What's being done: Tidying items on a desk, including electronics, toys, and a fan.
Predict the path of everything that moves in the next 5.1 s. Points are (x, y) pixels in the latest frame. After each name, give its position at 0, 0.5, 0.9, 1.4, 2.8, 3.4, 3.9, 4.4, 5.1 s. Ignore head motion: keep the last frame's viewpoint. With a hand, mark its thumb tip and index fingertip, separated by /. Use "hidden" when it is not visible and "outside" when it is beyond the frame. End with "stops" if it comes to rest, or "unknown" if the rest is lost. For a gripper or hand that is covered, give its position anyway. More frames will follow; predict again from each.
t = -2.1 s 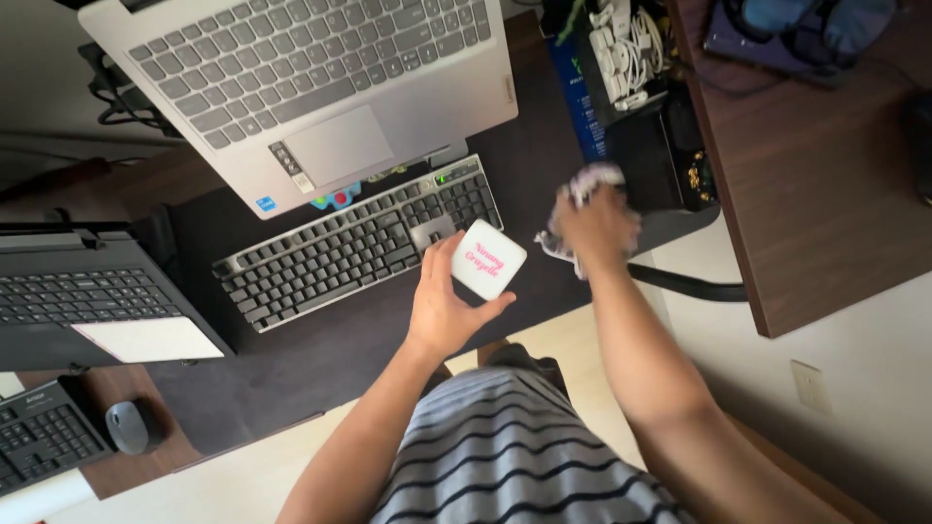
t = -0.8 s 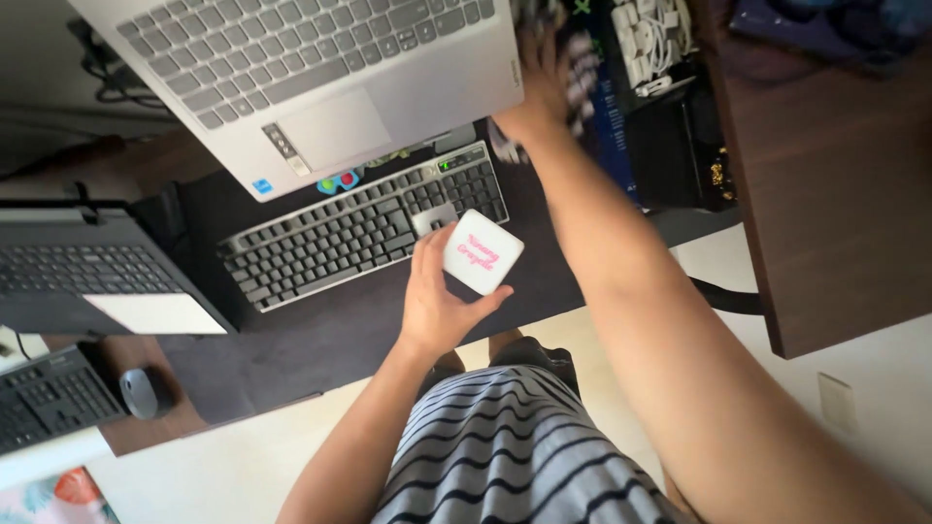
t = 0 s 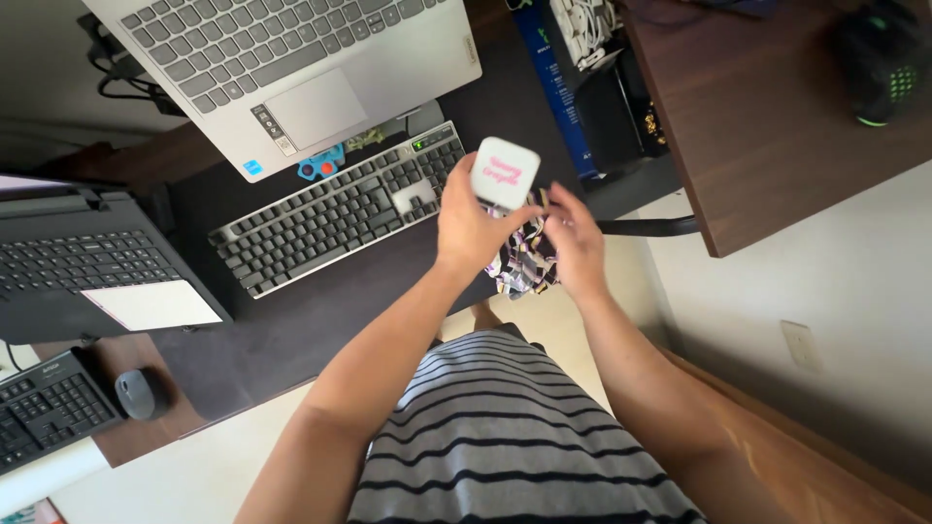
white cube lamp with pink lettering: (504, 175) (524, 97) (449, 27) (448, 27) (456, 34) stops
purple striped cloth: (524, 258) (524, 258) (524, 258) (524, 258) (518, 250) (509, 264) (485, 271) (494, 312) (531, 314)
black RGB gaming mouse: (881, 61) (881, 61) hidden hidden (622, 183) (504, 140) (486, 148) stops
left hand: (537, 214)/(474, 156) (495, 218)/(480, 164) (449, 262)/(429, 219) (442, 260)/(421, 217) (514, 311)/(532, 238) (486, 304)/(504, 277) (465, 316)/(445, 274) (390, 360)/(378, 333) (499, 359)/(511, 308)
right hand: (541, 226)/(555, 192) (503, 125)/(539, 85) (431, 60)/(460, 1) (431, 55)/(455, 7) (597, 209)/(684, 137) (492, 163)/(518, 105) (474, 283)/(480, 233) (500, 263)/(537, 257) (536, 310)/(545, 280)

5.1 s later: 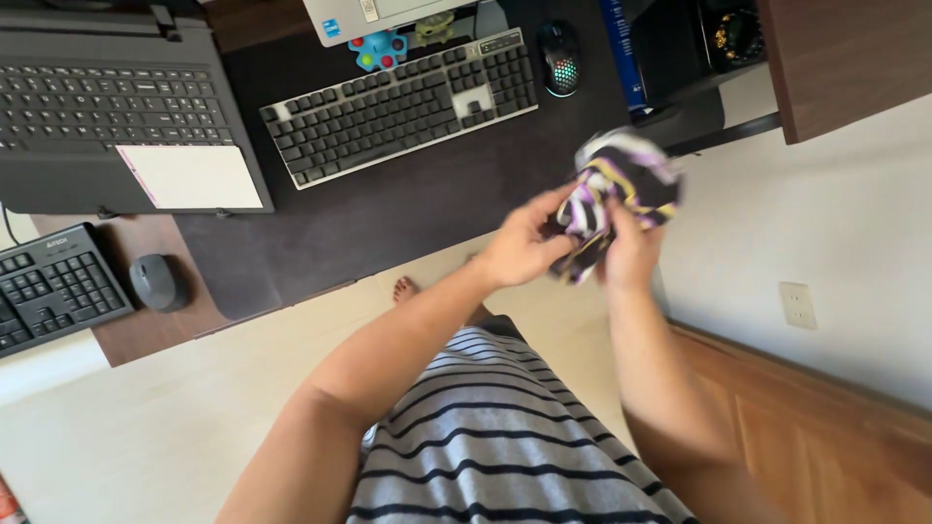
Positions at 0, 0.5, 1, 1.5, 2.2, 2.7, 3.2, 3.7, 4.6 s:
purple striped cloth: (612, 196) (566, 161) (442, 197) (753, 133) (635, 134) (633, 153) (582, 147) (602, 154) (596, 155)
left hand: (573, 240)/(586, 196) (338, 274)/(316, 240) (329, 278)/(295, 247) (542, 218)/(545, 175) (593, 195)/(601, 152) (538, 219)/(540, 171) (529, 213)/(550, 165) (639, 154)/(657, 101) (668, 153)/(679, 100)
right hand: (611, 199)/(622, 172) (516, 179)/(544, 174) (470, 217)/(474, 184) (720, 142)/(826, 151) (630, 133)/(648, 129) (635, 160)/(658, 147) (598, 180)/(622, 127) (708, 72)/(736, 28) (734, 59)/(768, 20)

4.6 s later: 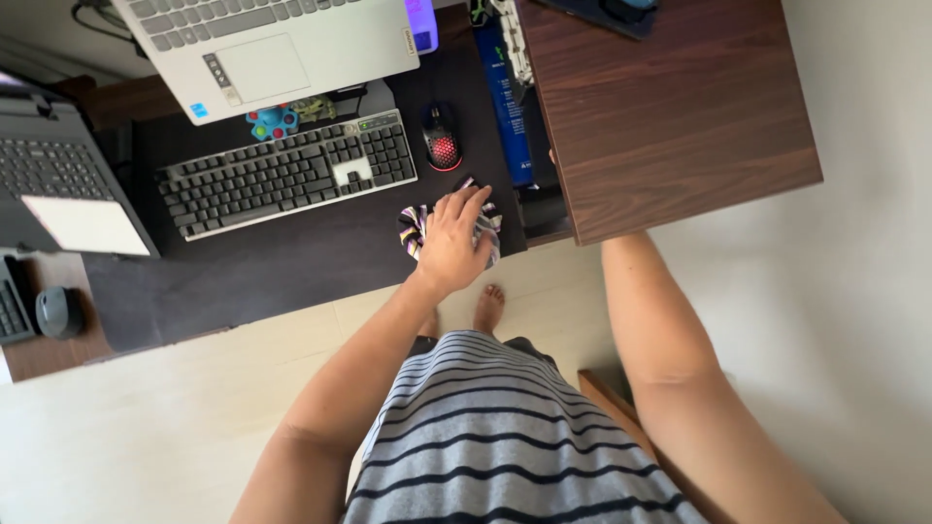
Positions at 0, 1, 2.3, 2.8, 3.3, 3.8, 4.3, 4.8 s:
purple striped cloth: (449, 227) (414, 237) (414, 237) (414, 237) (433, 219) (424, 216) (431, 222) (427, 224)
black speaker with bead bracelets: hidden (543, 348) (123, 291) (124, 280) stops
organizer box of cables and tape: (513, 41) (513, 41) (513, 41) (513, 41) (513, 41) (513, 41) (476, 29) (475, 45)
left hand: (485, 234)/(486, 187) (477, 332)/(500, 285) (125, 341)/(94, 298) (107, 342)/(54, 301) (258, 279)/(228, 231) (442, 250)/(442, 200) (445, 255)/(446, 212) (457, 251)/(447, 191)
right hand: (568, 145)/(597, 110) (520, 390)/(588, 334) (177, 327)/(80, 266) (177, 338)/(83, 246) (333, 251)/(339, 220) (555, 163)/(553, 177) (527, 124)/(528, 129) (536, 137)/(540, 132)

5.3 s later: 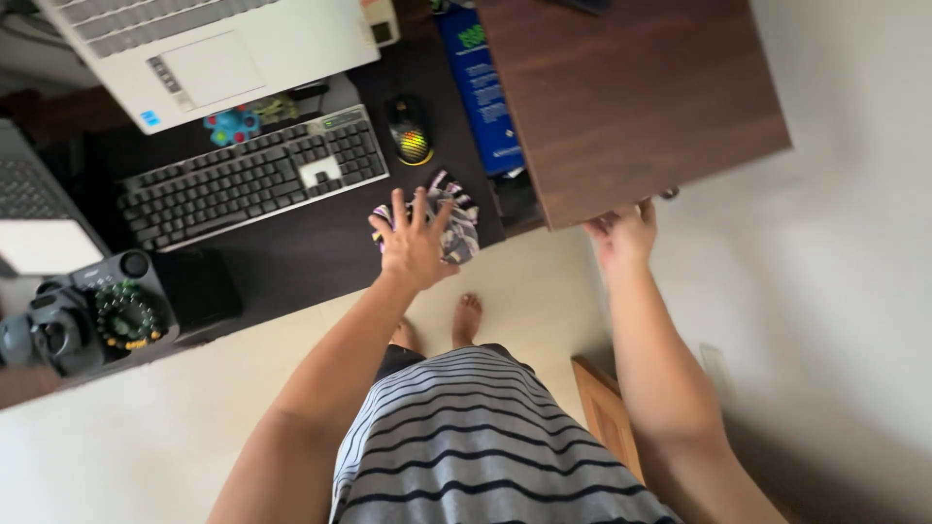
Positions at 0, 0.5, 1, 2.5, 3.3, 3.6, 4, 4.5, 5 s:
purple striped cloth: (434, 221) (434, 294) (316, 384) (479, 240) (471, 241) (475, 263) (430, 355) (359, 433) outside
organizer box of cables and tape: (537, 174) (598, 300) (337, 299) (282, 276) stops
small pink fan: hidden hidden hidden hidden hidden (688, 179) (552, 298) (402, 363) (200, 476)
left hand: (458, 274)/(450, 201) (444, 295)/(433, 271) (317, 379)/(299, 340) (487, 224)/(479, 204) (475, 236)/(461, 221) (490, 253)/(470, 236) (445, 327)/(434, 326) (371, 408)/(380, 367) (210, 515)/(220, 480)
right hand: (624, 195)/(633, 180) (639, 335)/(653, 310) (436, 258)/(428, 237) (676, 100)/(657, 84) (682, 116)/(681, 105) (685, 198)/(719, 189) (604, 307)/(600, 282) (482, 330)/(469, 306) (252, 444)/(234, 392)

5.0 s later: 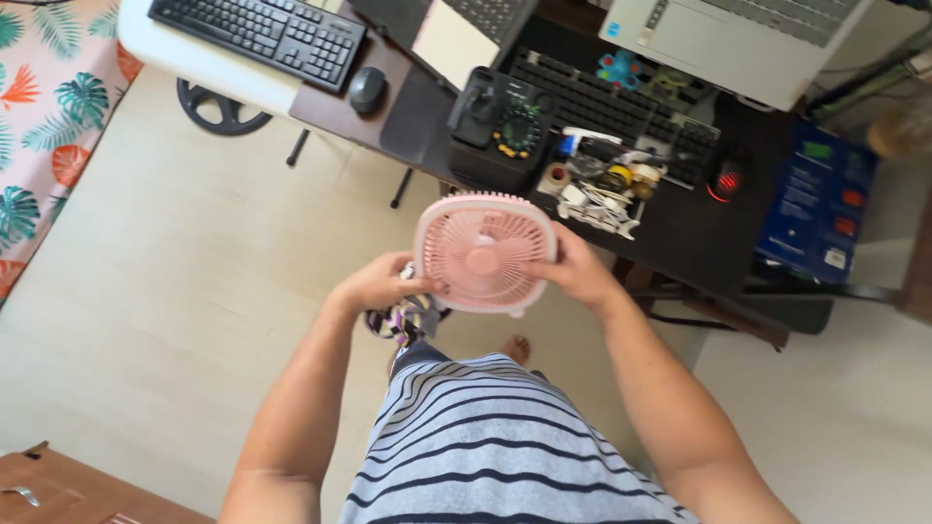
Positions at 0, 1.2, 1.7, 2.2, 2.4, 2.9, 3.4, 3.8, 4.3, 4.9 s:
purple striped cloth: (408, 313) (345, 228) (542, 314) (808, 310) (768, 243) (705, 237) (739, 217) (753, 230) (559, 221) (654, 190)
small pink fan: (484, 255) (429, 92) (415, 90) stops
left hand: (438, 289)/(440, 275) (360, 208)/(362, 204) (533, 294)/(537, 276) (649, 347)/(648, 312) (664, 330)/(659, 297) (685, 293)/(687, 280) (596, 235)/(585, 219) (561, 244)/(556, 201) (538, 243)/(545, 212) (553, 244)/(555, 187)
right hand: (525, 267)/(524, 225) (426, 163)/(468, 147) (543, 305)/(540, 295) (760, 312)/(799, 311) (710, 279)/(780, 246) (675, 265)/(700, 235) (703, 248)/(732, 217) (669, 236)/(690, 204) (572, 221)/(578, 202) (662, 223)/(698, 193)

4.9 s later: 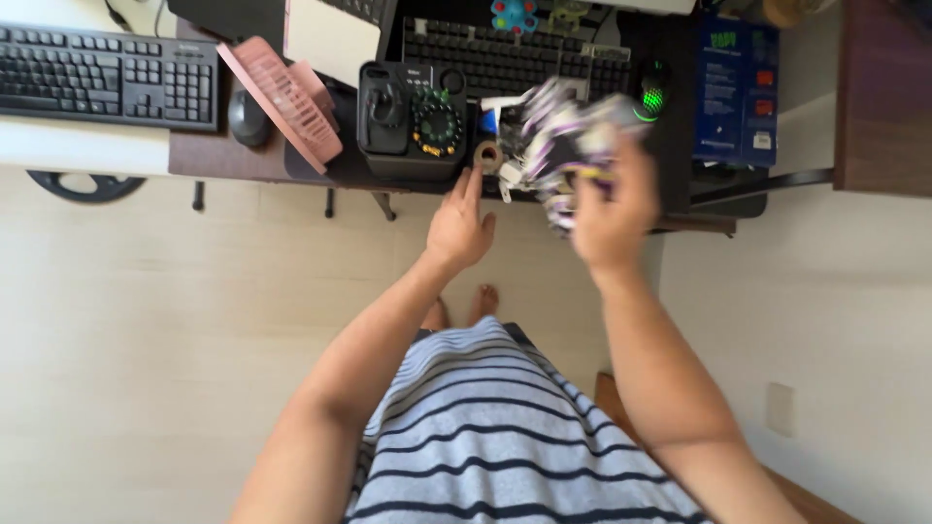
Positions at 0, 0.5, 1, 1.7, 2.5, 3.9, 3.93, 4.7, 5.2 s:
purple striped cloth: (571, 143) (598, 155) (762, 126) (633, 122) (616, 141) (453, 238) (444, 237) (338, 182) (340, 232)
organizer box of cables and tape: (507, 146) (507, 146) (536, 140) (535, 142) (539, 130) stops
small pink fan: (282, 102) (282, 102) (282, 102) (282, 102) (282, 102) (296, 87) (304, 92) (324, 174) (366, 260)
left hand: (492, 219)/(473, 160) (511, 214)/(525, 167) (526, 190)/(529, 124) (531, 159)/(537, 136) (530, 171)/(543, 121) (355, 161)/(317, 103) (338, 156)/(307, 94) (265, 172)/(226, 138) (302, 272)/(308, 266)
right hand: (590, 172)/(615, 132) (618, 195)/(652, 151) (681, 173)/(714, 146) (544, 182)/(566, 133) (621, 147)/(639, 126) (481, 242)/(471, 235) (476, 239)/(464, 232) (351, 211)/(366, 152) (333, 328)/(304, 291)

